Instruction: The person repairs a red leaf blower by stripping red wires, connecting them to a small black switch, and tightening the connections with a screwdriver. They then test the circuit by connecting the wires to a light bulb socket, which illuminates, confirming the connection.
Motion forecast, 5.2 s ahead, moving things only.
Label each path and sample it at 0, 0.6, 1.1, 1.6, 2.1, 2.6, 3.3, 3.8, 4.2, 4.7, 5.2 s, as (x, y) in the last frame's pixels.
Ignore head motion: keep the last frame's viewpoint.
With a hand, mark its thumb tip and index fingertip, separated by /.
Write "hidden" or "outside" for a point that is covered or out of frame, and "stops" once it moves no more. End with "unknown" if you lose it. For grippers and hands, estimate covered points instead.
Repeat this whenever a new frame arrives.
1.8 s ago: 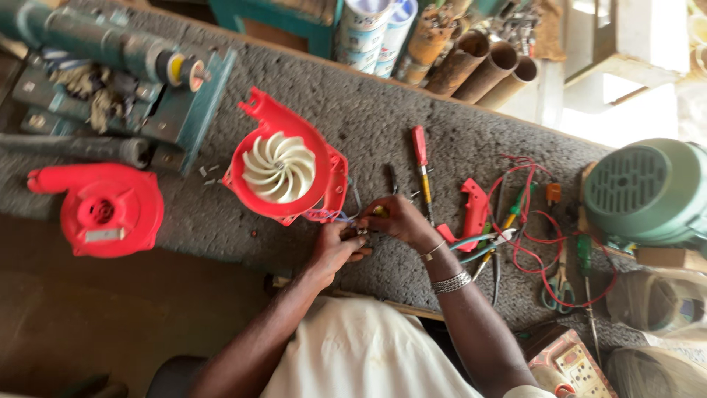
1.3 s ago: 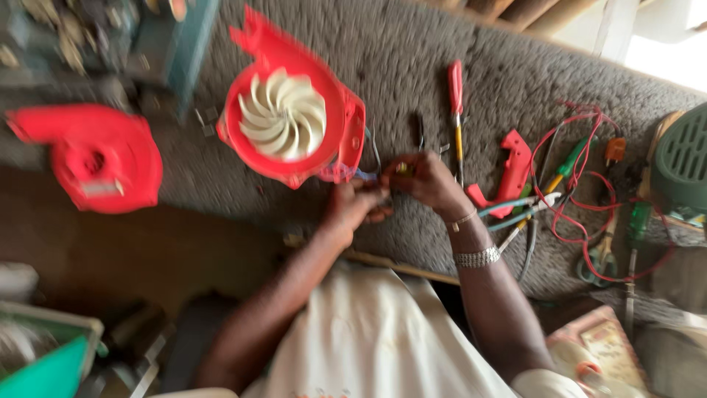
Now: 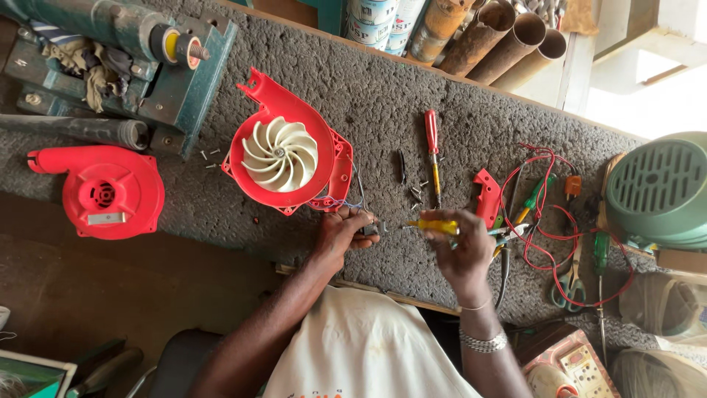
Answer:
yellow-handled screwdriver: (433, 226) (398, 227) (397, 226) (389, 219) (390, 218) (386, 216) (383, 216) (388, 213) (397, 214) (389, 223) (383, 220)
small black switch: (372, 229) (368, 222) stops
thin grey wire: (361, 190) (355, 184) stops
left hand: (367, 214)/(370, 217) (366, 207)/(366, 209) (367, 208)/(367, 210) (367, 208)/(366, 209) (365, 207)/(365, 209) (364, 205)/(365, 208) (364, 205)/(361, 208) (356, 200)/(360, 204) (360, 201)/(361, 205) stops
right hand: (429, 228)/(443, 211) (393, 231)/(412, 219) (391, 232)/(410, 221) (386, 231)/(403, 216) (381, 220)/(403, 215) (382, 217)/(397, 206) (387, 215)/(397, 208) (392, 216)/(395, 202) (395, 217)/(419, 214) (389, 228)/(405, 219) (376, 229)/(396, 217)

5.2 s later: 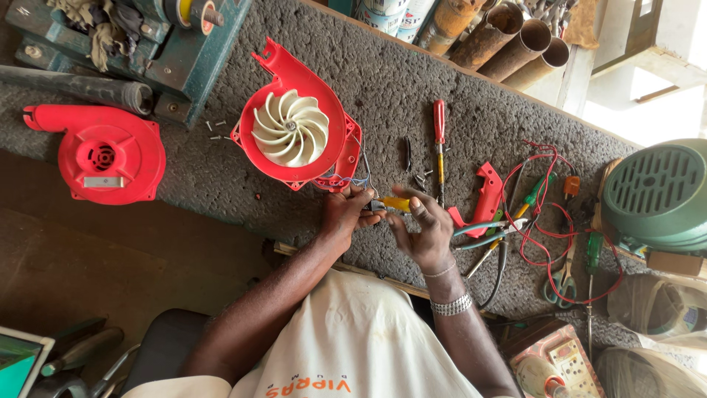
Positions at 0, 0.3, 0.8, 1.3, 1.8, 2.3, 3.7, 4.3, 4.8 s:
yellow-handled screwdriver: (397, 203) (395, 200) (394, 202) (391, 202) (391, 204) (391, 204) (425, 192) (456, 214) (456, 214)
thin grey wire: (367, 167) (366, 168) (365, 168) (364, 168) (366, 168) (366, 166) (366, 186) (387, 182) (384, 198)
left hand: (369, 190)/(369, 195) (368, 192)/(369, 197) (368, 192)/(369, 199) (367, 193)/(367, 198) (368, 191)/(368, 198) (368, 193)/(370, 199) (362, 229)/(361, 215) (365, 228)/(364, 214) (360, 216)/(358, 206)
right hand: (387, 213)/(413, 200) (391, 205)/(414, 193) (387, 206)/(413, 196) (390, 204)/(408, 196) (391, 202)/(407, 193) (397, 205)/(392, 194) (412, 183)/(417, 173) (385, 183)/(386, 185) (394, 192)/(397, 195)

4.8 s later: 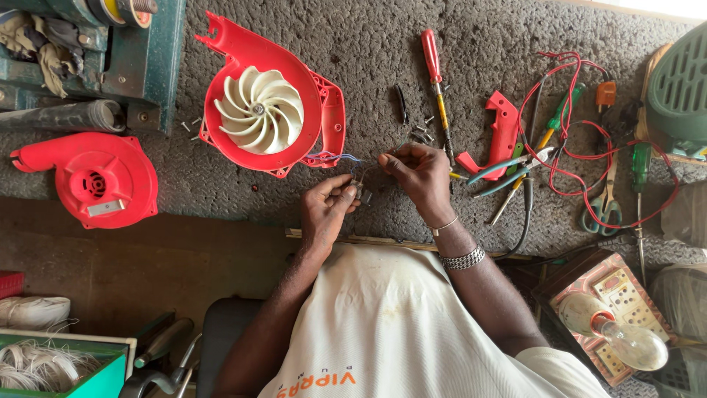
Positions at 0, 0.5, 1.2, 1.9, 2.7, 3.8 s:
yellow-handled screwdriver: (457, 176) (429, 134) (454, 148) stops
small black switch: (359, 191) (347, 189) (334, 183) stops
thin grey wire: (373, 167) (367, 165) (369, 157) (385, 187) (377, 181) hidden
left hand: (353, 189)/(352, 177) (344, 180)/(342, 168) (325, 188)/(323, 186) (384, 197)/(390, 196) (372, 187)/(375, 194) (321, 251)/(315, 258)
right hand: (383, 158)/(388, 161) (405, 170)/(415, 155) (394, 156)/(394, 139) (401, 202)/(405, 196) (401, 204)/(405, 194) (365, 346)/(372, 339)

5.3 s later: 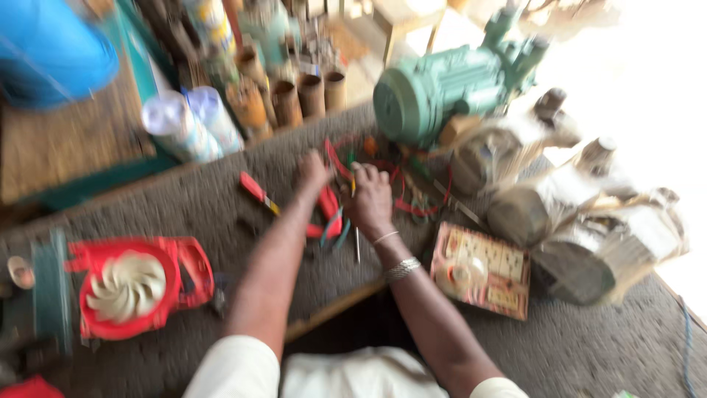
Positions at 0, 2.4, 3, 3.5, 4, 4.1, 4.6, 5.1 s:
red cord with orange plug: (381, 182) (410, 147) (410, 116) (406, 350) (394, 287) (395, 300) (405, 302) (364, 333)
left hand: (331, 166)/(320, 161) (157, 45)/(162, 38) (213, 113)/(217, 111) (311, 201)/(311, 202) (276, 229)/(281, 231) (278, 234)/(285, 238) (293, 241)/(299, 245) (334, 299)/(330, 311)
right hand: (345, 193)/(354, 166) (555, 153)/(570, 130) (686, 265)/outside unknown

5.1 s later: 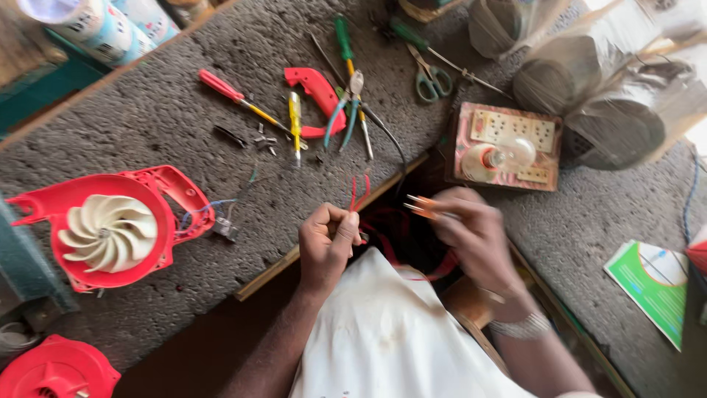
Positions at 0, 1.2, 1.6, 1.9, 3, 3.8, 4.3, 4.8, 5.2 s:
red cord with orange plug: (398, 249) (399, 237) (418, 213) (422, 205) (391, 233) (376, 226) (386, 220) (388, 212) (395, 222)
left hand: (354, 214)/(351, 227) (370, 247)/(367, 255) (289, 192)/(289, 196) (269, 196)/(273, 198) (289, 233)/(293, 243) (279, 256)/(282, 259) (275, 242)/(278, 245) (277, 238)/(280, 243) (291, 233)/(294, 238)
right hand: (444, 225)/(436, 214) (469, 191)/(457, 191) (602, 174)/(606, 158) (567, 176)/(551, 168) (565, 151)/(558, 143) (570, 148)/(572, 145) (566, 140)/(559, 133) (580, 135)/(566, 131) (565, 151)/(556, 143)

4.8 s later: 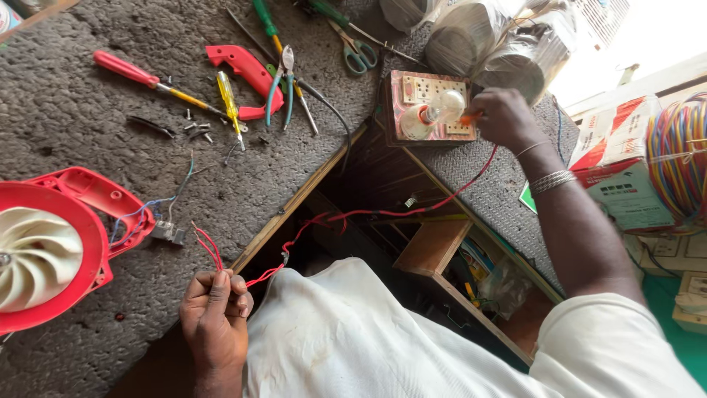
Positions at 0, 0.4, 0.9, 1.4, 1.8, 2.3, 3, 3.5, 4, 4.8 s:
red cord with orange plug: (337, 217) (346, 225) (348, 224) (410, 226) (308, 232) (306, 221) (419, 186) (423, 195) (396, 189) (393, 191)
left hand: (221, 276)/(227, 280) (238, 265)/(242, 270) (257, 261)/(259, 265) (274, 238)/(280, 236) (267, 216)/(273, 217) (272, 216)/(275, 216) (295, 201)/(295, 213) (293, 199)/(292, 207) (289, 193)/(288, 199) (288, 192)/(287, 199)
right hand: (479, 115)/(468, 113) (471, 130)/(463, 124) (475, 136)/(474, 123) (275, 218)/(269, 215) (285, 180)/(288, 185) (280, 183)/(291, 185) (294, 186)/(297, 191) (334, 173)/(332, 171) (439, 121)/(459, 83) (449, 121)/(467, 97)

